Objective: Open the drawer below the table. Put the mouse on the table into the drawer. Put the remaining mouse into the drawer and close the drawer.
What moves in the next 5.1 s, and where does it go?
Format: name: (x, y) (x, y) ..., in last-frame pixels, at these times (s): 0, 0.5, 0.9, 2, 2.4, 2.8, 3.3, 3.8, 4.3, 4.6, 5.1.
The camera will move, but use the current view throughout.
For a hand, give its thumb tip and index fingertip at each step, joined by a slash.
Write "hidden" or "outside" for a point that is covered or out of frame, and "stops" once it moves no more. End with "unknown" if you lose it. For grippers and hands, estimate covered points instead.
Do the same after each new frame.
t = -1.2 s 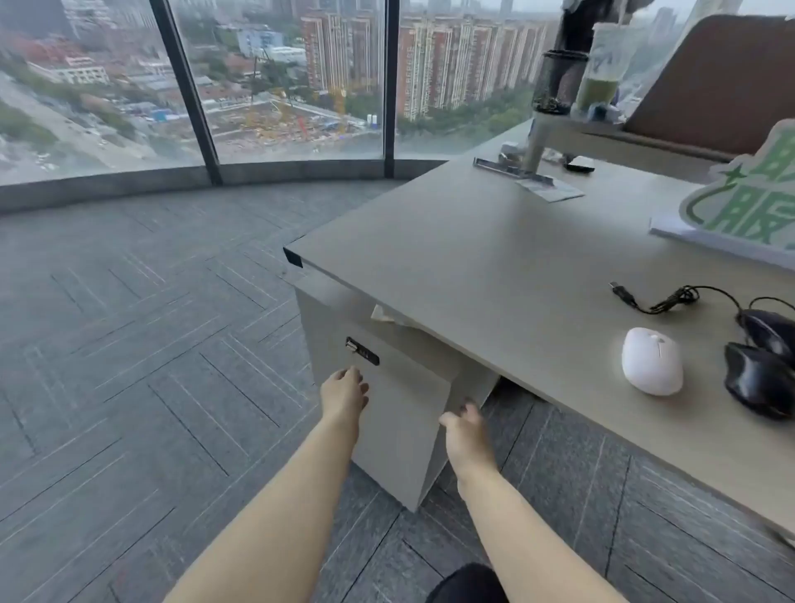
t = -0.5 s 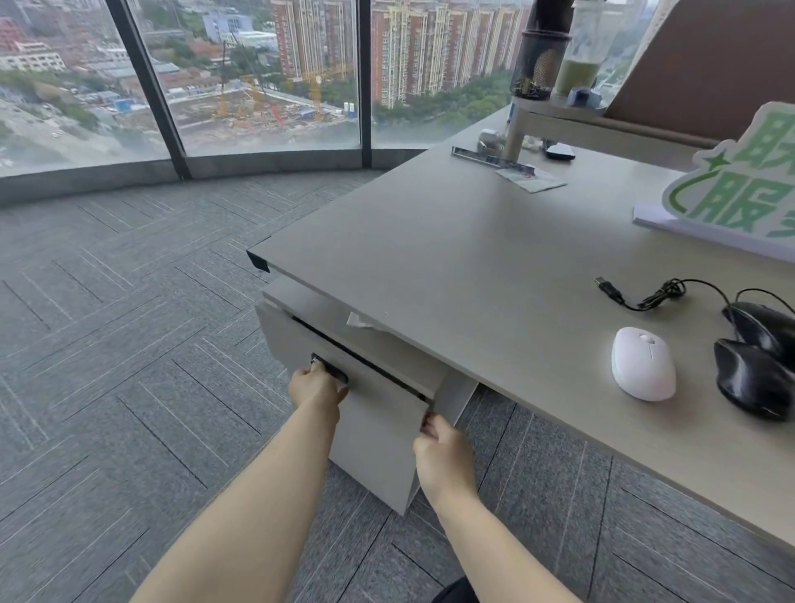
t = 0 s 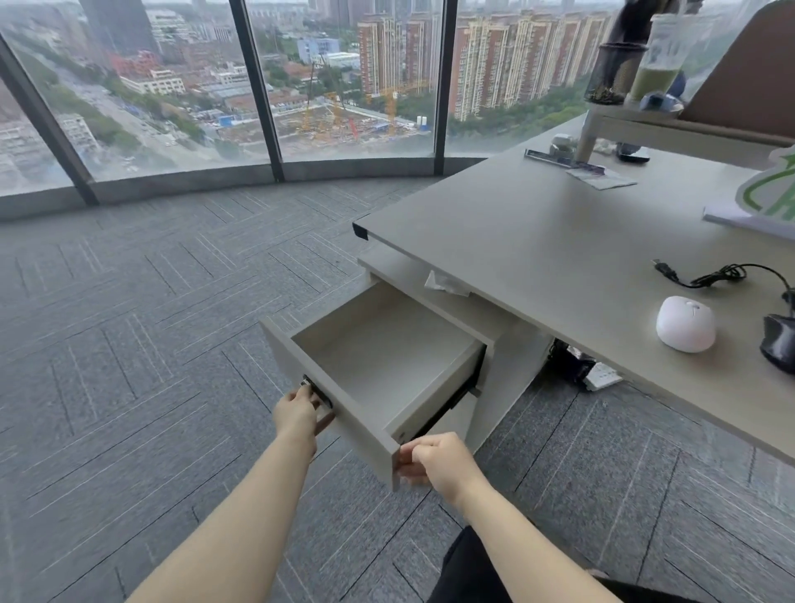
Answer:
gray cabinet drawer: (373, 367) (346, 399) (367, 383) stops
pale pink wireless mouse: (686, 323) (686, 323) (636, 298) (464, 212) (315, 323) (339, 367) (341, 376) (344, 385) stops
black wired mouse: (780, 342) (780, 342) (780, 342) (682, 180) (445, 292) (399, 363) (399, 385) stops
black wired mouse: outside outside outside outside outside outside outside outside outside outside (669, 237)
left hand: (312, 389)/(316, 389) (232, 445)/(241, 445) (518, 329)/(521, 315) (491, 220)/(456, 192) (335, 327)/(309, 316) (355, 372)/(329, 368) (347, 338)/(346, 342) (695, 315)/(688, 309) outside outside (691, 259)/(671, 216)
right hand: (421, 461)/(395, 464) (360, 511)/(335, 512) (690, 326)/(671, 308) (666, 200)/(681, 143) (438, 297)/(433, 267) (397, 369)/(397, 355) (420, 336)/(412, 336) outside outside outside outside

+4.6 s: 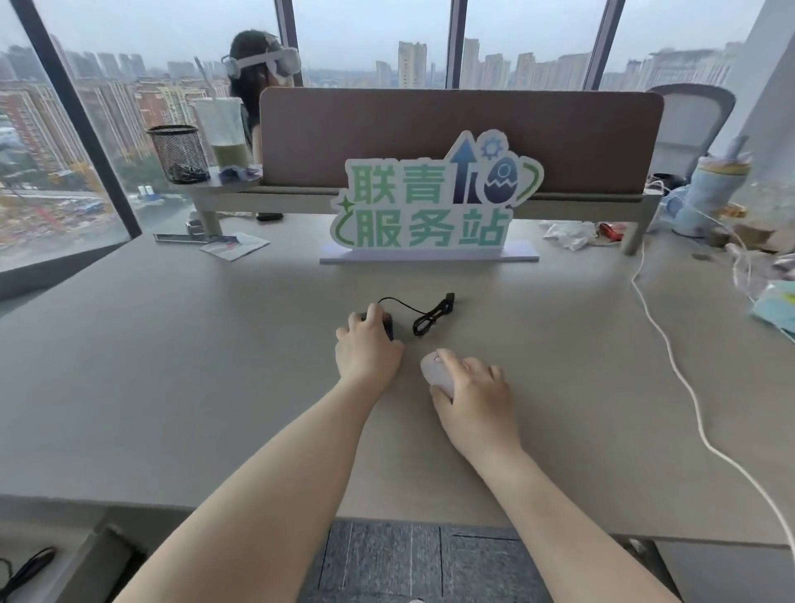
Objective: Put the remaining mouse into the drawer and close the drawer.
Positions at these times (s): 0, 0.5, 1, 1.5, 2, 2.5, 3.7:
gray cabinet drawer: (50, 566) (50, 566) (50, 566) (50, 566) (50, 566) (50, 566) outside
black wired mouse: (376, 326) (156, 358) outside outside outside outside outside
white wireless mouse: (439, 373) (293, 386) outside outside outside outside outside
left hand: (392, 343)/(381, 322) (172, 381)/(142, 338) outside outside outside outside outside
right hand: (438, 387)/(440, 355) (298, 388)/(308, 349) outside outside outside outside outside

